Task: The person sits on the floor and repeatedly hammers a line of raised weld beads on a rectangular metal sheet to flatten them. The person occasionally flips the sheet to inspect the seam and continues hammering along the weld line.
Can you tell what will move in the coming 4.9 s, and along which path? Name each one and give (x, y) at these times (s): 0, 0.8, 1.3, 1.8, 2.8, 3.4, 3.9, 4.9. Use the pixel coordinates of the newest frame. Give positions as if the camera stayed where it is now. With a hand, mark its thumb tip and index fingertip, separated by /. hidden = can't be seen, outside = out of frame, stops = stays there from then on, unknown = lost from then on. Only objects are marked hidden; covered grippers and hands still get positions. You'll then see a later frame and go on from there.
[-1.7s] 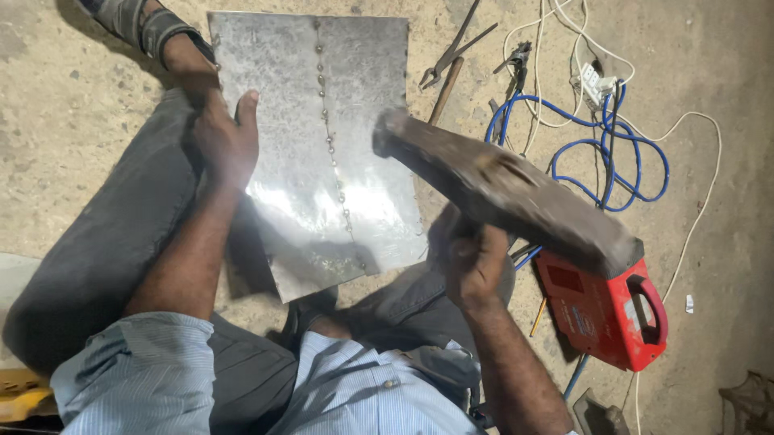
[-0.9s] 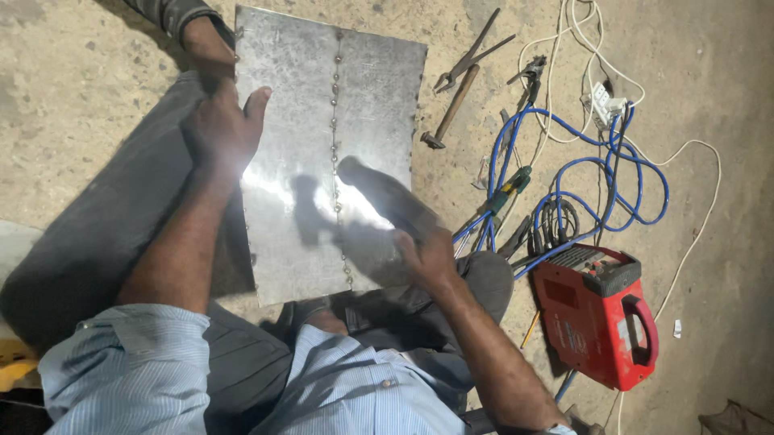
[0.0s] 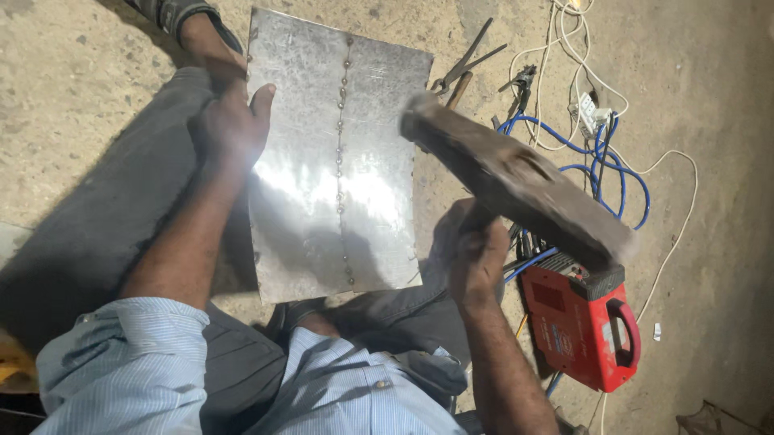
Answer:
welded rectangular metal sheet: (337, 157) (327, 142) (317, 129) (309, 116) (297, 96) (287, 76) (397, 232) (377, 410)
large steel hammer with wooden handle: (510, 196) (393, 206) (437, 239) (531, 262) (467, 226) (387, 254) (453, 246) (464, 237)
left hand: (268, 91)/(245, 101) (246, 67)/(222, 81) (228, 55)/(211, 73) (206, 42)/(200, 55) (161, 35)/(158, 28) (171, 31)/(164, 47) (295, 209)/(258, 195) outside
right hand: (468, 237)/(445, 234) (378, 219)/(387, 209) (413, 245)/(412, 234) (443, 265)/(432, 248) (448, 270)/(438, 275) (393, 284)/(393, 291) (444, 265)/(432, 267) (478, 343)/(443, 305)

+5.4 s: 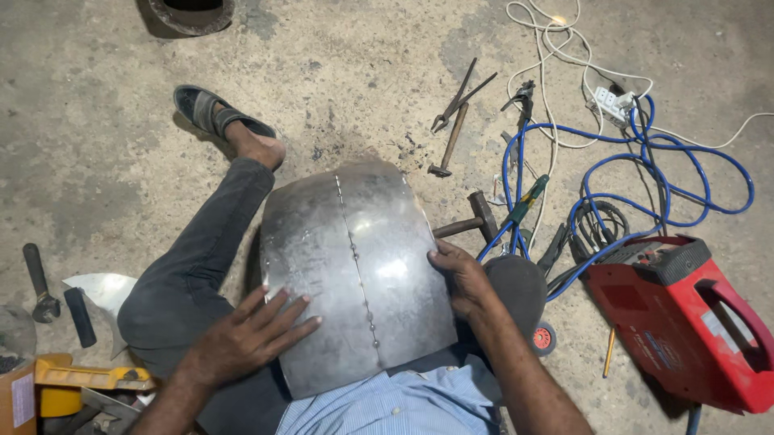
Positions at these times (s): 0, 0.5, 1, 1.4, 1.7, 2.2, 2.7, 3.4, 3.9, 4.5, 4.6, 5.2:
welded rectangular metal sheet: (357, 275) (353, 256) (360, 257) (355, 254) (351, 256) (354, 261) (356, 244) (372, 171) (343, 186) (342, 196) (335, 197) (345, 178)
large steel hammer with wooden handle: (473, 221) (473, 221) (473, 221) (473, 221) (473, 221) (473, 221) (473, 221) (505, 219) (484, 201) (509, 191) (525, 199) (391, 181)
left hand: (286, 339)/(315, 319) (308, 341)/(319, 293) (363, 233)/(341, 190) (380, 294)/(361, 233) (301, 307)/(275, 279) (251, 283)/(267, 261) (233, 242)/(258, 233) (356, 254)/(373, 222) (354, 279)/(354, 248) (283, 232)/(268, 233) (276, 227)/(267, 228) (278, 186)/(273, 188)
right hand: (430, 254)/(414, 241) (436, 252)/(418, 252) (437, 253)/(418, 255) (438, 254)/(419, 256) (433, 281)/(417, 280) (445, 251)/(424, 229) (466, 217)/(437, 196) (475, 217)/(476, 214) (468, 205)/(476, 215) (501, 226)/(500, 230) (500, 233)/(505, 232) (407, 204)/(405, 212)

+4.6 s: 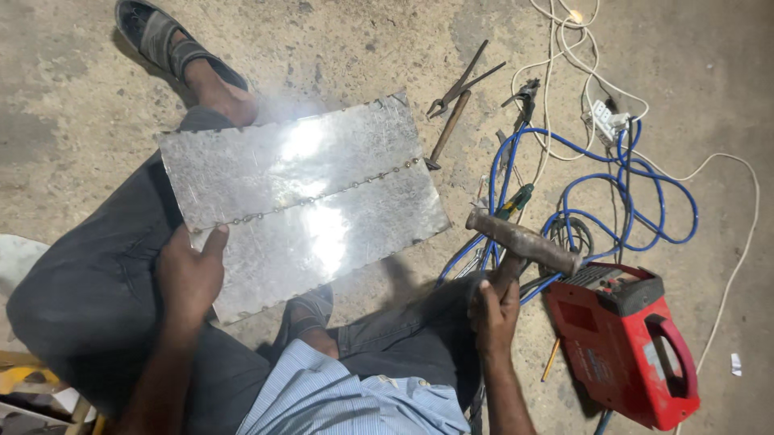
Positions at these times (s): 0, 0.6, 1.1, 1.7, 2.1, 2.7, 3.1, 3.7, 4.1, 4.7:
welded rectangular metal sheet: (305, 203) (323, 186) (326, 202) (313, 216) (324, 209) (308, 204) (297, 202) (303, 204) (320, 194) (325, 189)
large steel hammer with wooden handle: (518, 254) (380, 205) (407, 196) (443, 165) (389, 206) (394, 199) (390, 221) (377, 213) (513, 256) (486, 251)
left hand: (225, 230)/(212, 227) (236, 181)/(229, 181) (252, 200)/(229, 207) (239, 209)/(219, 220) (240, 194)/(224, 204) (225, 187)/(204, 193) (213, 183)/(190, 183) (218, 192)/(198, 198) (244, 200)/(211, 201) (245, 193)/(226, 204)
right hand: (482, 281)/(485, 278) (391, 233)/(385, 238) (422, 228)/(407, 230) (445, 215)/(425, 212) (402, 230)/(403, 233) (404, 227)/(403, 233) (392, 242)/(398, 234) (394, 240)/(403, 236) (427, 240)/(421, 239) (417, 241)/(418, 227)

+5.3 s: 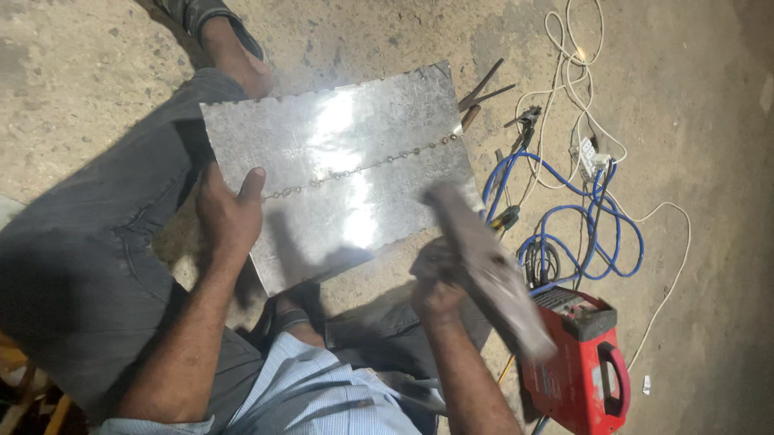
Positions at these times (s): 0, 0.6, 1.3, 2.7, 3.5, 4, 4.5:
welded rectangular metal sheet: (345, 174) (348, 174) (367, 165) (342, 198) (332, 200) (331, 203) (327, 215)
large steel hammer with wooden handle: (484, 268) (414, 232) (380, 199) (379, 200) (457, 203) (392, 192) (376, 209)
left hand: (259, 174)/(229, 169) (272, 174)/(229, 168) (287, 174)/(238, 160) (258, 183)/(236, 178) (251, 184)/(226, 186) (241, 194)/(213, 198) (241, 212)/(210, 209)
right hand: (416, 261)/(423, 245) (399, 259)/(406, 250) (378, 239)/(386, 235) (381, 241)/(390, 226) (454, 270)/(430, 267) (402, 239)/(392, 249) (394, 249)/(395, 244)

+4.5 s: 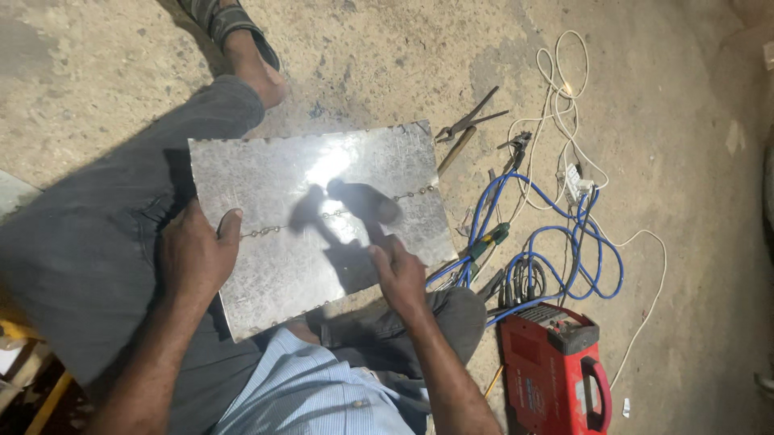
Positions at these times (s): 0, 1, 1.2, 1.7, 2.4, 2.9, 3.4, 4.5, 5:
welded rectangular metal sheet: (321, 220) (350, 225) (352, 228) (329, 225) (325, 223) (310, 211) (292, 225) (269, 190) (266, 181)
large steel hammer with wooden handle: (368, 213) (520, 245) (381, 220) (503, 253) (362, 206) (403, 233) (493, 265) (576, 274) (474, 209)
left hand: (238, 216)/(208, 214) (264, 208)/(242, 209) (271, 210)/(250, 208) (244, 204)/(224, 207) (252, 209)/(224, 200) (233, 191)/(201, 183) (212, 213)/(168, 199) (178, 159)/(136, 147) (172, 149)/(132, 136)
right hand: (386, 249)/(387, 246) (455, 282)/(433, 272) (394, 255)/(394, 253) (451, 284)/(438, 273) (374, 235)/(368, 239) (390, 245)/(383, 238) (445, 266)/(433, 247) (478, 283)/(465, 260) (435, 260)/(431, 258)

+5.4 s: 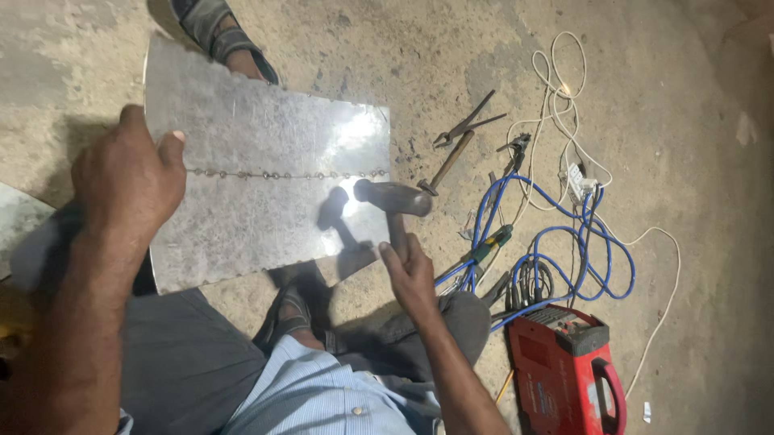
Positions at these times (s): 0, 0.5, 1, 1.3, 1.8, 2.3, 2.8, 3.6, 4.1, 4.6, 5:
welded rectangular metal sheet: (269, 175) (285, 175) (312, 183) (319, 181) (329, 188) (355, 197) (362, 196) (384, 181) (384, 180) (386, 187) (365, 186)
large steel hammer with wooden handle: (394, 208) (401, 220) (540, 286) (405, 204) (370, 209) (549, 236) (394, 218) (558, 233) (422, 196) (398, 217) (409, 274)
left hand: (177, 135)/(135, 116) (192, 146)/(162, 138) (230, 173)/(201, 171) (229, 167)/(204, 166) (253, 193)/(226, 196) (279, 202)/(252, 196) (287, 198)/(249, 188) (308, 194)/(261, 185) (305, 178)/(261, 170) (294, 175)/(256, 151) (283, 184)/(254, 166)
right hand: (385, 247)/(393, 242) (394, 246)/(404, 238) (450, 277)/(457, 256) (396, 253)/(403, 248) (384, 248)/(401, 232) (484, 285)/(475, 269) (393, 267)/(394, 257) (477, 278)/(472, 263) (417, 254)/(412, 247) (385, 270)/(392, 265) (396, 329)/(392, 324)

